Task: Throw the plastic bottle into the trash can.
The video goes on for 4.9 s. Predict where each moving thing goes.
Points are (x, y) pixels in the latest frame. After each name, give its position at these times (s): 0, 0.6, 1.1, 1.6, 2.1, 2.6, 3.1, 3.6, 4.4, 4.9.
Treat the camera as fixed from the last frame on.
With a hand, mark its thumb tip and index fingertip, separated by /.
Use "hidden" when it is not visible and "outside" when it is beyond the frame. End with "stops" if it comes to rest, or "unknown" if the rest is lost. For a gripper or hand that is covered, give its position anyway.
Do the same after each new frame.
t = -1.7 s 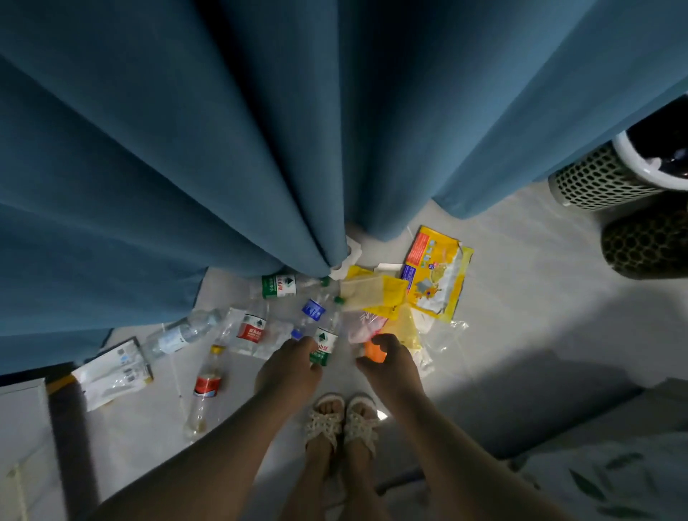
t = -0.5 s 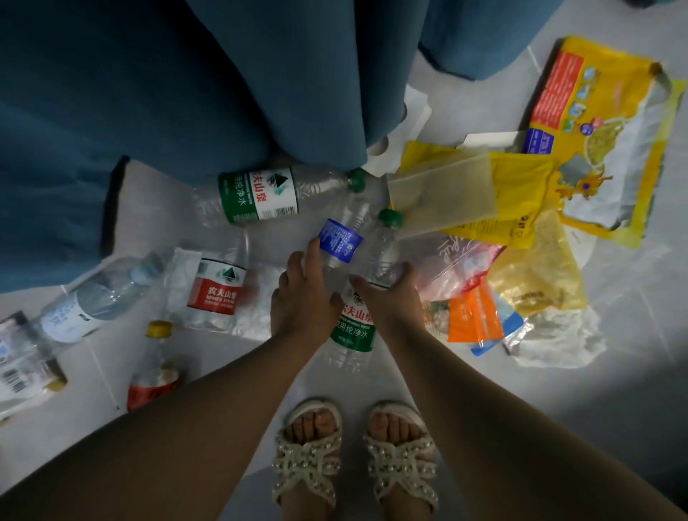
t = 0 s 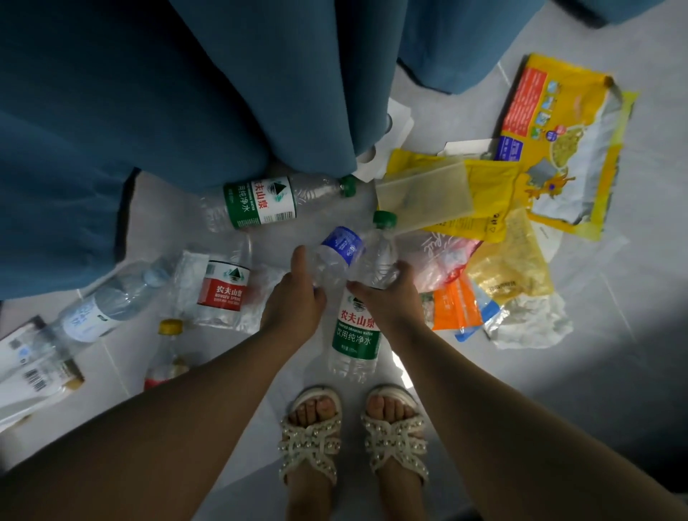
clear bottle with blue label and cap: (338, 250) (368, 184) hidden hidden hidden hidden hidden hidden hidden outside
clear bottle with green label and cap: (365, 301) (502, 289) hidden hidden hidden hidden hidden hidden hidden outside
left hand: (321, 285)/(300, 239) (315, 270)/(252, 160) unknown
right hand: (346, 283)/(387, 262) (450, 285)/(610, 123) unknown

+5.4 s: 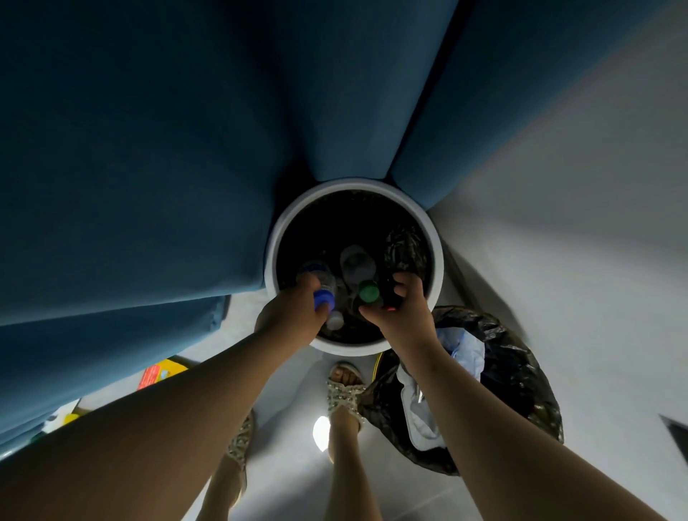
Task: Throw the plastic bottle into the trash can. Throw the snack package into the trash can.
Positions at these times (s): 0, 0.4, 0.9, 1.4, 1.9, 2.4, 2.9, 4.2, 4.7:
clear bottle with blue label and cap: (319, 283) (335, 270) (335, 270) (335, 270) (335, 270) (335, 270) (335, 270) hidden hidden
left hand: (326, 298)/(315, 284) (314, 303)/(309, 283) (240, 371)/(245, 321) outside unknown
right hand: (360, 305)/(389, 273) (352, 317)/(383, 282) (310, 391)/(365, 326) outside unknown

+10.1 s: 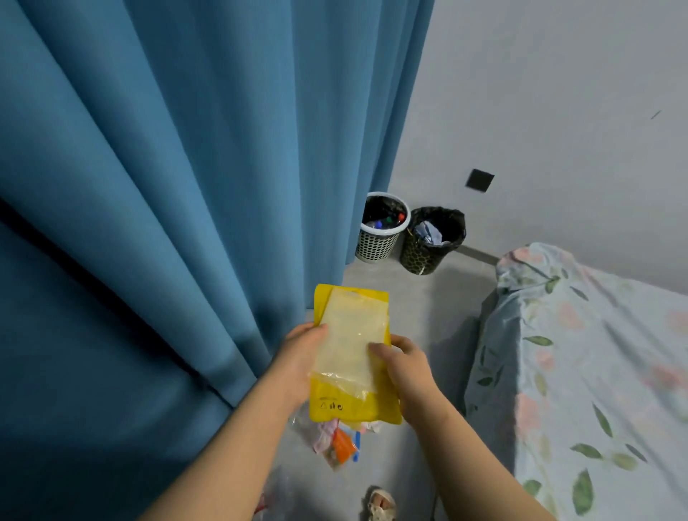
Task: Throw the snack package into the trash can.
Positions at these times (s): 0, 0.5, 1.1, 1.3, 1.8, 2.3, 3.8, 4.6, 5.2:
translucent flat plastic pouch: (350, 341) (423, 276) (455, 214) (452, 195) (441, 192) (436, 231) (430, 231) stops
plain yellow snack package: (353, 356) (424, 286) (456, 222) (454, 202) (443, 198) (438, 236) (430, 234) stops
left hand: (327, 329)/(330, 324) (415, 256)/(414, 255) (448, 193)/(447, 193) (445, 177)/(444, 177) (434, 172)/(432, 173) (429, 216)/(431, 218) (424, 182)/(421, 183) (426, 249)/(420, 246) (385, 322)/(380, 313)
right hand: (369, 342)/(375, 335) (445, 269)/(447, 269) (479, 204)/(481, 202) (472, 182)/(473, 181) (453, 177)/(457, 181) (448, 219)/(452, 223) (440, 184)/(441, 183) (451, 246)/(450, 239) (409, 328)/(408, 314)

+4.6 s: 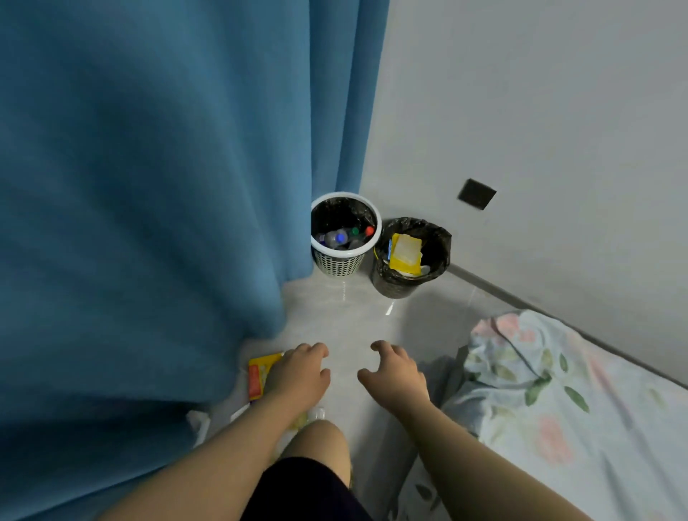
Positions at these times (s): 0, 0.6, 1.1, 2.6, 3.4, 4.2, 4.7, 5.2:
crumpled clear plastic wrapper: hidden hidden hidden (206, 483) (198, 498) (217, 480) (165, 508) outside
pink, red and white snack wrapper: hidden (211, 518) (211, 518) (229, 500) (226, 500) (236, 481) (198, 505) outside
left hand: (325, 362)/(326, 345) (207, 517)/(218, 483) outside (216, 498)/(230, 483) (197, 489)/(183, 504) (207, 464)/(205, 466) (149, 493)/(138, 508) outside
right hand: (361, 368)/(372, 340) outside/(262, 487) outside (245, 503)/(254, 477) (236, 507)/(231, 478) (257, 471)/(257, 475) (229, 506)/(229, 507) outside

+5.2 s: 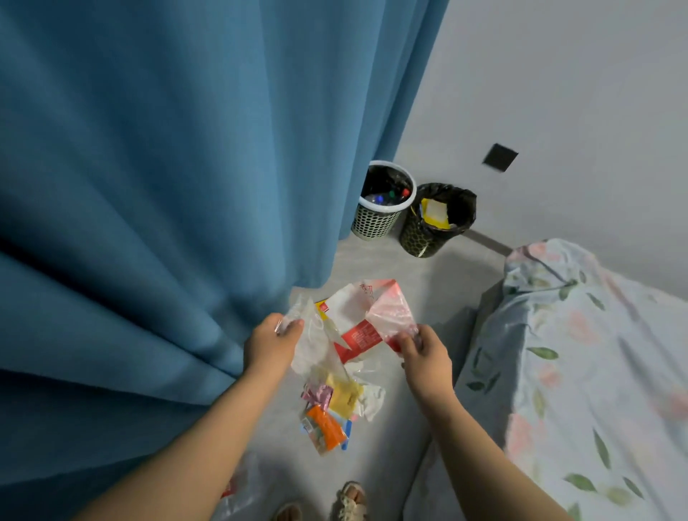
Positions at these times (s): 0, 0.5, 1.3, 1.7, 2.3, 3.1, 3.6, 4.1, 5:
crumpled clear plastic wrapper: (310, 338) (429, 277) (475, 181) (460, 159) (437, 189) (425, 223) (431, 225) hidden hidden
pink, red and white snack wrapper: (369, 319) (477, 270) (508, 187) (486, 162) (454, 188) (432, 224) stops
left hand: (302, 313)/(291, 333) (425, 250)/(412, 264) (466, 168)/(466, 170) (454, 147)/(454, 147) (434, 178)/(431, 183) (421, 213)/(417, 209) (423, 214)/(416, 205) (438, 181)/(435, 179) (456, 234)/(452, 231)
right hand: (400, 329)/(398, 334) (508, 282)/(506, 293) (531, 189)/(530, 193) (507, 160)/(505, 166) (469, 180)/(468, 185) (433, 228)/(427, 220) (433, 218)/(432, 216) (452, 189)/(448, 187) (482, 240)/(479, 230)

